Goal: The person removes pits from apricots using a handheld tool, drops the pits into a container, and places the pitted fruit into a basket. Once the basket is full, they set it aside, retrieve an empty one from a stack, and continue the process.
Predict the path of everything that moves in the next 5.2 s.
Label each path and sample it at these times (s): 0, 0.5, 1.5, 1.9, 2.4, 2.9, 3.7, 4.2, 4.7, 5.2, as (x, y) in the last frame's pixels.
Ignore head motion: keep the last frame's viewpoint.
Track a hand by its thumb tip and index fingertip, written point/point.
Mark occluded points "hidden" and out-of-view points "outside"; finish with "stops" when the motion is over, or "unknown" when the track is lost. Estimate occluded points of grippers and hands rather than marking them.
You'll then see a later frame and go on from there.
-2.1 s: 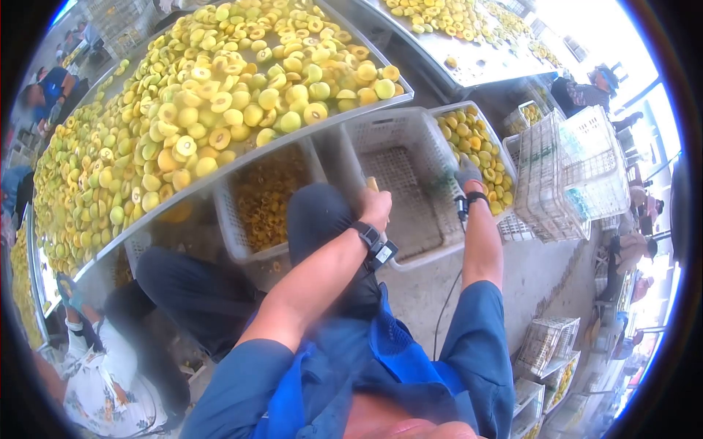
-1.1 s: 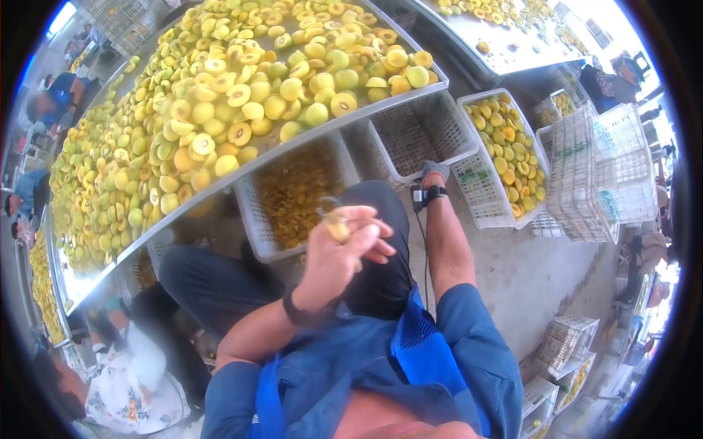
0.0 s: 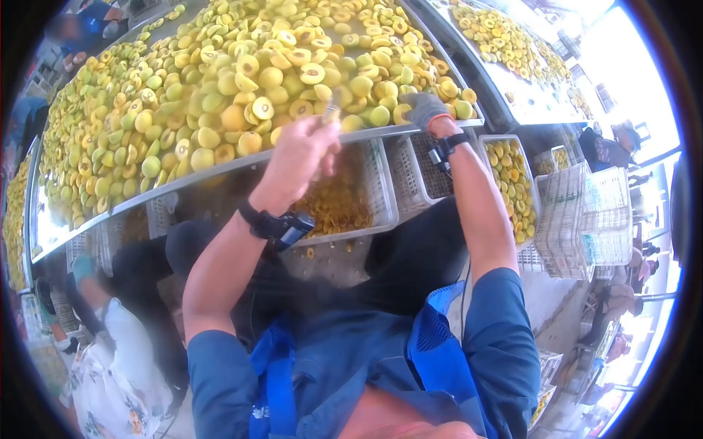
wooden-handled pitting tool: (330, 116) (324, 127) (317, 126) (315, 123) (323, 125) (323, 127) (332, 126) (333, 126) (317, 123) (320, 122)
yellow apricot half: (403, 113) (395, 96) (347, 112) (341, 110) (347, 107) (361, 111) (367, 110) (349, 110) (335, 106) (332, 110)
left hand: (336, 128)/(338, 134) (329, 135)/(331, 147) (325, 132)/(318, 121) (318, 133)/(316, 130) (328, 135)/(323, 131) (329, 137)/(324, 132) (337, 136)/(331, 126) (335, 135)/(333, 131) (308, 115)/(328, 129) (312, 116)/(331, 131)
right hand: (406, 113)/(402, 95) (392, 99)/(395, 81) (338, 108)/(334, 80) (342, 108)/(342, 82) (347, 104)/(350, 77) (358, 98)/(353, 85) (355, 104)/(351, 90) (342, 109)/(342, 85) (350, 117)/(349, 88) (336, 118)/(342, 78)

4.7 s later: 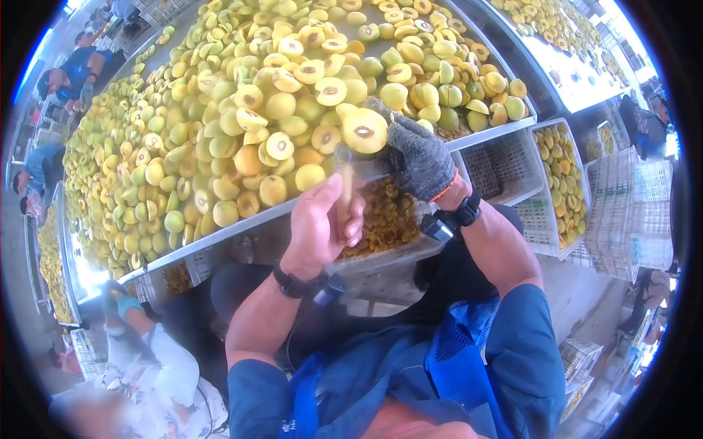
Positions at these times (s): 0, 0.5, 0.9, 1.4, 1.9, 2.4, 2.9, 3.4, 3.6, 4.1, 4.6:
wooden-handled pitting tool: (345, 181) (349, 178) (353, 179) (354, 182) (347, 179) (356, 185) (363, 189) (364, 187) (363, 186) (362, 185) (365, 193)
yellow apricot half: (365, 131) (364, 141) (370, 148) (365, 156) (359, 156) (366, 163) (372, 162) (369, 161) (368, 163) (368, 160) (370, 166)
left hand: (332, 175)/(360, 185) (337, 174)/(364, 186) (356, 181)/(365, 194) (364, 190)/(361, 197) (349, 181)/(362, 200) (361, 194)/(364, 213) (367, 195)/(374, 217) (370, 193)/(376, 214) (367, 191)/(374, 213) (367, 185)/(372, 206) (380, 197)/(376, 214)
right hand: (386, 157)/(379, 119) (369, 171)/(369, 112) (370, 171)/(374, 114) (366, 174)/(362, 130) (367, 173)/(357, 133) (367, 176)/(361, 133) (377, 178)/(368, 137) (375, 173)/(366, 137) (376, 178)/(365, 142) (375, 176)/(365, 143) (377, 177)/(367, 148)

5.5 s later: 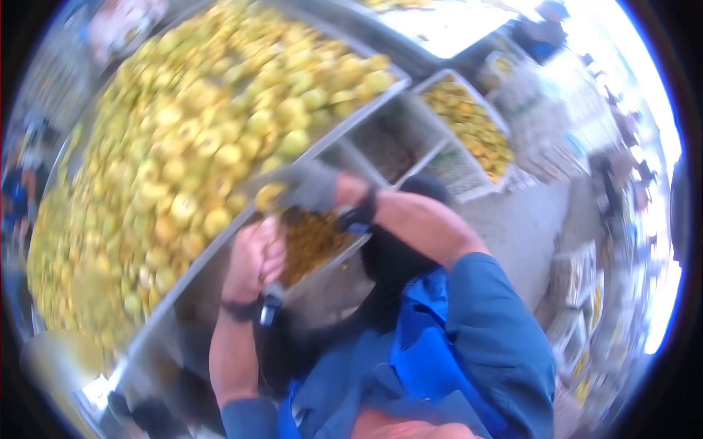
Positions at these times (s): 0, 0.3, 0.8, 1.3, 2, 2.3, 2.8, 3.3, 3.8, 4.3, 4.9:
wooden-handled pitting tool: (269, 221) (271, 221) (271, 220) (263, 221) (269, 232) (268, 233) (273, 238) (278, 242) (275, 242) (275, 243) (281, 245)
yellow apricot half: (271, 196) (265, 204) (261, 208) (254, 206) (265, 218) (263, 219) (268, 224) (272, 228) (268, 228) (268, 229) (274, 230)
left hand: (271, 218)/(283, 234) (270, 225)/(281, 241) (271, 222)/(283, 240) (260, 223)/(274, 243) (271, 234)/(277, 255) (269, 232)/(279, 254) (279, 241)/(281, 260) (281, 244)/(286, 266) (277, 246)/(283, 267) (283, 249)/(287, 269) (288, 243)/(288, 254)
right hand: (275, 203)/(260, 186) (273, 207)/(257, 186) (271, 205)/(253, 187) (271, 209)/(249, 189) (280, 220)/(257, 209) (277, 220)/(254, 209) (281, 227)/(260, 216) (284, 230)/(262, 221) stops

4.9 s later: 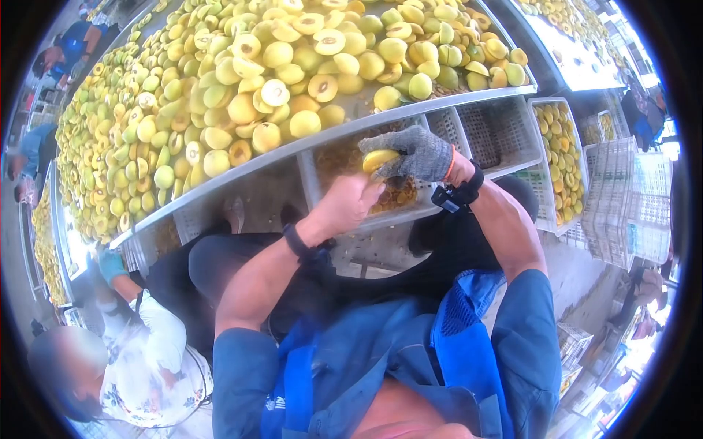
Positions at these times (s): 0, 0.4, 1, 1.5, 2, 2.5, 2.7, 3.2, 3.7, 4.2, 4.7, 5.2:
wooden-handled pitting tool: (375, 179) (378, 182) (359, 182) (359, 176) (365, 182) (360, 178) (374, 166) (376, 153) (378, 149) (386, 155) stops
yellow apricot half: (381, 160) (381, 160) (400, 142) (444, 138) hidden hidden hidden (467, 128) stops
yellow apricot half: hidden hidden hidden hidden (474, 81) (431, 85) (424, 106) (395, 127) (389, 128) (393, 130) (400, 135) (394, 138)
left hand: (385, 181)/(375, 192) (385, 185)/(378, 208) (365, 191)/(352, 199) (365, 178)/(349, 186) (371, 188)/(351, 192) (369, 184)/(352, 190) (375, 177)/(366, 191) (383, 159)/(375, 181) (385, 152)/(391, 176) (392, 156)/(393, 180) (390, 158)/(395, 182) (393, 162)/(392, 186)
right hand: (382, 169)/(365, 147) (384, 172)/(366, 146) (410, 128)/(394, 123) (439, 131)/(437, 127) (464, 90)/(470, 81) (430, 92)/(432, 66) (421, 117)/(420, 89) (393, 137)/(397, 105) (389, 151)/(392, 114) (396, 143)/(396, 111) (403, 140)/(393, 117) (398, 145)/(392, 118)

